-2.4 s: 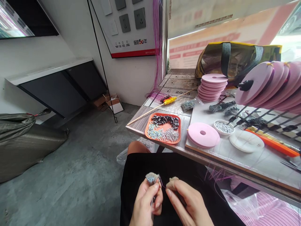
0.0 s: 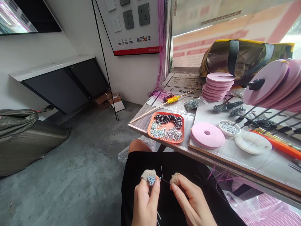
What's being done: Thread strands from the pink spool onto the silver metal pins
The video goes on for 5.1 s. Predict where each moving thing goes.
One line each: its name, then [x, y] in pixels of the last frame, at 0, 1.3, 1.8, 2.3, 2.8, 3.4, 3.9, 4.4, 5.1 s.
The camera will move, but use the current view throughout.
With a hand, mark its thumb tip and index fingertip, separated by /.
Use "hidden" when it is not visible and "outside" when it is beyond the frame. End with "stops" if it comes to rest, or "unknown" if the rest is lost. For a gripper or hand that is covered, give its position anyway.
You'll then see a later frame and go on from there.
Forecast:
bundle of silver metal pins with blue tips: hidden [141, 171] [150, 175] [153, 180] [154, 181] [157, 183] [145, 179] [142, 169] [149, 173]
thin pink strand: [163, 176] [163, 185] [160, 190] [161, 182] [166, 181] hidden hidden [165, 180] [161, 185]
right hand: [173, 184]/[177, 197] [171, 194]/[167, 201] [165, 195]/[166, 206] [167, 191]/[172, 205] [171, 183]/[176, 199] [167, 192]/[164, 174] [168, 196]/[170, 211] [172, 186]/[174, 199] [167, 190]/[166, 198]

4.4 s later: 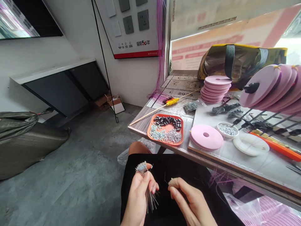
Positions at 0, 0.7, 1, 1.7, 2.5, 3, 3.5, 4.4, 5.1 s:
bundle of silver metal pins with blue tips: [142, 171] [149, 175] [150, 175] [150, 176] [148, 175] [156, 179] [112, 162] [121, 179] [143, 186]
thin pink strand: [166, 182] [162, 187] [163, 187] [163, 182] [171, 181] hidden hidden [165, 173] [166, 192]
left hand: [150, 169]/[153, 167] [159, 173]/[160, 177] [159, 175]/[160, 178] [160, 176]/[160, 181] [158, 175]/[158, 179] [166, 181]/[164, 184] [116, 153]/[116, 170] [140, 184]/[134, 189] [155, 186]/[152, 193]
right hand: [173, 188]/[175, 201] [168, 193]/[167, 200] [169, 193]/[168, 202] [170, 188]/[170, 198] [177, 188]/[172, 168] [170, 188]/[166, 177] [172, 198]/[173, 214] [171, 176]/[177, 185] [172, 185]/[182, 194]

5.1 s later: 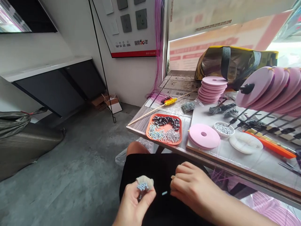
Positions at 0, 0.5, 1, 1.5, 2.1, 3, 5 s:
bundle of silver metal pins with blue tips: [142, 188] [139, 176] [129, 180] [133, 183] [135, 184] hidden [132, 205]
thin pink strand: [166, 193] [163, 184] [161, 183] [160, 185] [159, 187] hidden [180, 196]
left hand: [154, 187]/[151, 194] [157, 177]/[159, 179] [146, 181]/[144, 194] [153, 183]/[155, 182] [154, 187]/[151, 183] unknown
right hand: [172, 186]/[181, 194] [164, 187]/[170, 194] [181, 176]/[183, 187] [153, 190]/[156, 202] [163, 187]/[166, 197] [175, 185]/[175, 194] [195, 177]/[189, 178]

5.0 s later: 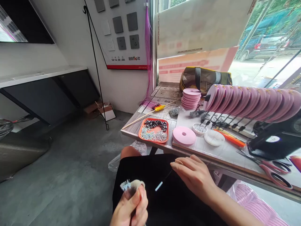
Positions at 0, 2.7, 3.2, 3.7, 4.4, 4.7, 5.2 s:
bundle of silver metal pins with blue tips: [127, 188] hidden hidden [117, 194] [139, 181] [141, 183] [140, 184]
thin pink strand: [165, 179] [163, 163] [157, 175] [149, 190] [150, 184] stops
right hand: [177, 165]/[173, 167] [172, 149]/[169, 149] [144, 214]/[128, 188] [154, 189]/[161, 198] [153, 186]/[160, 199] [153, 185]/[160, 199] [154, 188]/[161, 199]

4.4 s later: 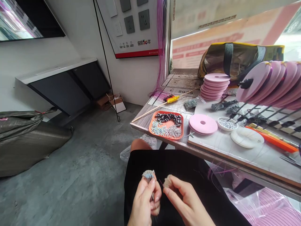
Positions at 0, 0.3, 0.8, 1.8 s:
left hand: [156, 175]/[158, 183] [158, 179]/[160, 181] [157, 179]/[158, 186] [162, 182]/[161, 188]
right hand: [164, 185]/[172, 199] [164, 185]/[171, 199] [164, 187]/[172, 199] [169, 183]/[163, 178]

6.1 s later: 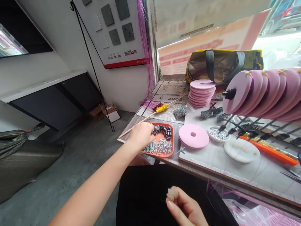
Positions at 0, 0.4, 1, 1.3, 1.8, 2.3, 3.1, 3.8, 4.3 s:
bundle of silver metal pins with blue tips: hidden [138, 187] [131, 210] [134, 211] [138, 208] [137, 207] [138, 208] [137, 212] [131, 212]
thin pink strand: hidden [157, 223] outside outside outside outside outside hidden hidden
small black and silver bead: hidden [149, 189] [143, 210] [145, 211] [149, 209] [147, 209] [149, 209] [159, 217] [154, 218]
left hand: [151, 136]/[152, 136] [147, 191]/[149, 196] [141, 209]/[144, 213] [143, 211]/[147, 216] [146, 208]/[150, 213] [145, 206]/[149, 212] [147, 209]/[150, 216] [156, 212]/[157, 212] [152, 209]/[151, 216]

